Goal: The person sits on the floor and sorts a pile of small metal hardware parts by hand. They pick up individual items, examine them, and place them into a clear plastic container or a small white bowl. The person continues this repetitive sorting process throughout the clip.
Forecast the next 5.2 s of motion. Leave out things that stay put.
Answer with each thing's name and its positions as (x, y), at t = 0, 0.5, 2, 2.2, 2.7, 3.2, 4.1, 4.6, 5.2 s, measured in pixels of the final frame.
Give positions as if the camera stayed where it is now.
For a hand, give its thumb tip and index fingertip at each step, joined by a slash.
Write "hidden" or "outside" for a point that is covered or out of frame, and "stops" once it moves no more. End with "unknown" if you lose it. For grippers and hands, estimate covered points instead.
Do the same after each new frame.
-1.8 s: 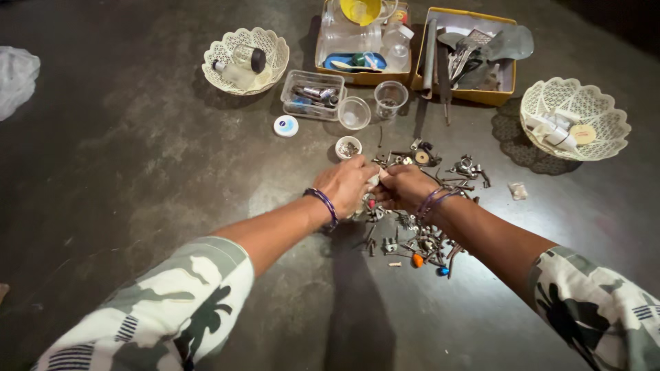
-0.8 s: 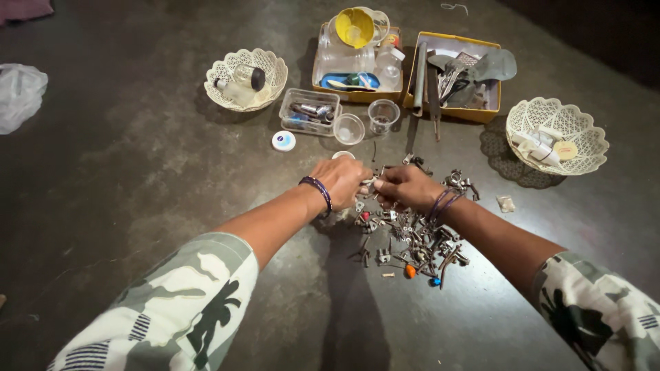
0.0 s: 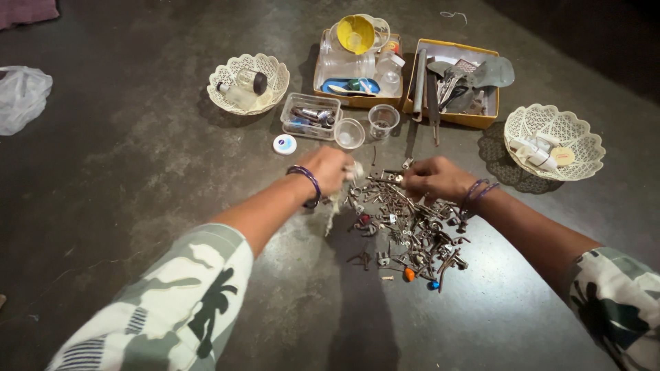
crumpled dirty cloth rag: (341, 191) (365, 209) hidden (361, 201) (357, 206) (310, 214) (295, 209) stops
small shiny metal fitting: (395, 178) (389, 179) (383, 178) (380, 181) (378, 181) (375, 182) (307, 123) hidden hidden
left hand: (350, 179)/(357, 172) (374, 190)/(381, 177) (374, 178)/(377, 173) (369, 173)/(379, 171) (373, 176)/(374, 174) (334, 198)/(341, 182) (285, 125)/(290, 116) (280, 126)/(280, 108) (302, 132)/(308, 119)
right hand: (405, 183)/(406, 190) (392, 183)/(394, 191) (378, 187)/(375, 187) (383, 186)/(380, 191) (378, 188)/(379, 195) (380, 187)/(378, 192) (314, 133)/(314, 126) (304, 102)/(300, 92) (326, 126)/(317, 111)

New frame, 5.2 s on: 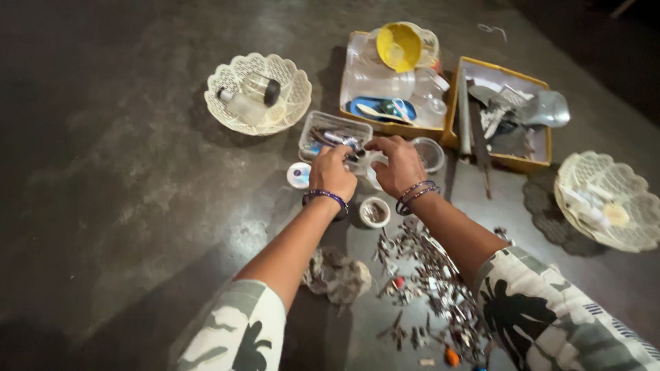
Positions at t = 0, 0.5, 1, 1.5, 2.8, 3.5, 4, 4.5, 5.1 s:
crumpled dirty cloth rag: (337, 276) (337, 276) (337, 276) (337, 276) (337, 276) (337, 276) (337, 276) (326, 267) (376, 275)
small flat silver metal piece: hidden hidden hidden hidden (451, 281) (459, 283) (452, 282) (428, 275) (425, 272)
left hand: (343, 168)/(350, 152) (412, 209)/(422, 194) (471, 280)/(482, 263) (472, 306)/(479, 282) (451, 277)/(450, 272) (454, 282)/(456, 275) (435, 279)/(442, 272) (359, 271)/(362, 259) (358, 287)/(353, 267)
right hand: (376, 166)/(367, 147) (448, 233)/(437, 213) (486, 298)/(479, 277) (473, 298)/(483, 288) (487, 298)/(489, 289) (468, 286)/(465, 290) (463, 280)/(460, 283) (436, 273)/(429, 270) (434, 274)/(426, 266)

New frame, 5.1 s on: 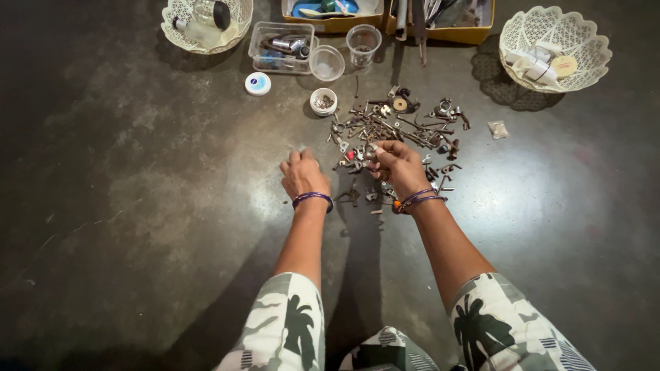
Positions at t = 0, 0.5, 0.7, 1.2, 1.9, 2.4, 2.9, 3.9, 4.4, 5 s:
crumpled dirty cloth rag: (317, 152) (356, 150) (373, 149) (379, 165) (382, 146) (373, 176) (335, 182) (315, 185) stops
small flat silver metal piece: (373, 150) (388, 151) (385, 147) (389, 151) (392, 146) (382, 148) (360, 148) (295, 86) (269, 48) hidden
left hand: (318, 175)/(312, 159) (381, 153)/(394, 137) (381, 149)/(381, 136) (384, 149)/(383, 140) (388, 145)/(391, 133) (380, 148)/(373, 142) (330, 156)/(335, 148) (251, 78)/(254, 64) (242, 69)/(243, 56) (257, 70)/(261, 58)
right hand: (379, 149)/(375, 146) (392, 148)/(386, 154) (389, 149)/(384, 146) (394, 153)/(397, 135) (394, 150)/(394, 140) (388, 153)/(385, 144) (359, 151)/(361, 136) (295, 92)/(302, 81) (267, 47)/(274, 30) (286, 71)/(291, 55)

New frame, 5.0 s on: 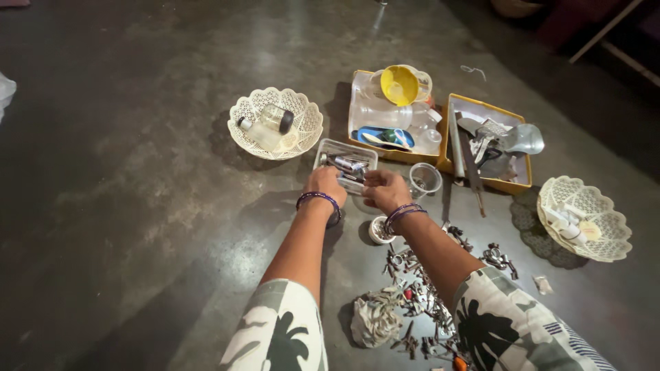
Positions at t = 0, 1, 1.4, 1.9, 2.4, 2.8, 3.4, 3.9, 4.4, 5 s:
left hand: (335, 184)/(339, 173) (345, 169)/(333, 150) (353, 178)/(354, 162) (383, 227)/(397, 210) (430, 268)/(438, 261) (443, 323)/(453, 314) (462, 322)/(472, 311) (457, 313)/(473, 273) (456, 298)/(467, 285) (491, 308)/(502, 290)
right hand: (363, 190)/(366, 175) (366, 195)/(353, 176) (375, 200)/(362, 179) (432, 234)/(418, 213) (487, 286)/(476, 263) (496, 323)/(487, 308) (483, 321)/(486, 310) (485, 317)/(489, 309) (500, 314)/(499, 303) (492, 307)/(493, 297)

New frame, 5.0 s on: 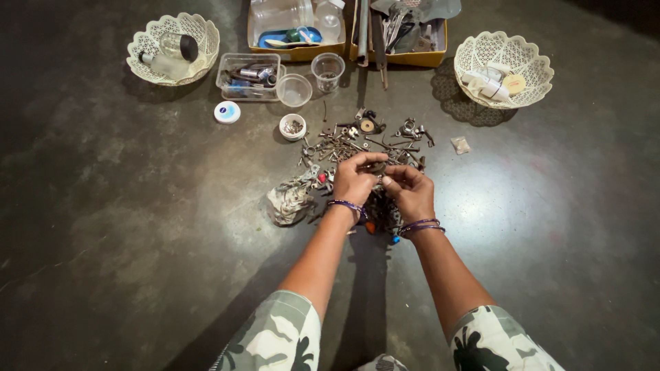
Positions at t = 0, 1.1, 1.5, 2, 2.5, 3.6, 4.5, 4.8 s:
dark metal bolt: (381, 176) (375, 174) (374, 179) (362, 170) (316, 149) (237, 84) hidden hidden
left hand: (377, 177)/(385, 158) (370, 166)/(363, 167) (368, 175)/(365, 171) (356, 169)/(355, 162) (303, 131)/(304, 126) (205, 109)/(207, 94) (257, 116)/(268, 99) (293, 122)/(306, 104)
right hand: (384, 178)/(386, 169) (383, 176)/(382, 177) (380, 180)/(380, 186) (370, 173)/(367, 170) (314, 155)/(318, 159) (239, 91)/(237, 76) (296, 113)/(291, 100) (324, 117)/(312, 106)

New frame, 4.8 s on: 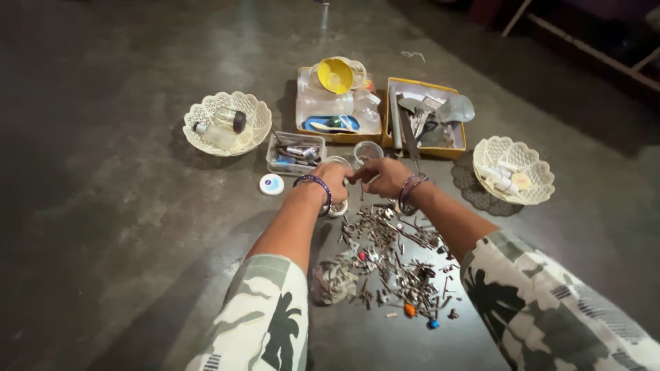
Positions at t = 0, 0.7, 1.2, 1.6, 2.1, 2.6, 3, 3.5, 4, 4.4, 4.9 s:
thin metal pin: hidden hidden hidden (404, 222) (397, 219) (396, 226) (398, 222) (350, 197) (285, 149) hidden hidden
left hand: (340, 192)/(352, 177) (394, 212)/(404, 199) (405, 232)/(407, 208) (401, 222)/(402, 219) (390, 211)/(389, 215) (394, 226)/(396, 227) (402, 224)/(398, 225) (350, 198)/(347, 200) (286, 149)/(284, 149) (272, 147)/(273, 136) (275, 137)/(273, 124)
right hand: (367, 189)/(356, 178) (433, 201)/(422, 189) (432, 209)/(422, 202) (431, 213)/(423, 208) (412, 222)/(402, 220) (413, 216)/(401, 206) (407, 214)/(396, 203) (358, 191)/(350, 182) (316, 171)/(312, 154) (309, 163)/(304, 149) (307, 167)/(303, 147)

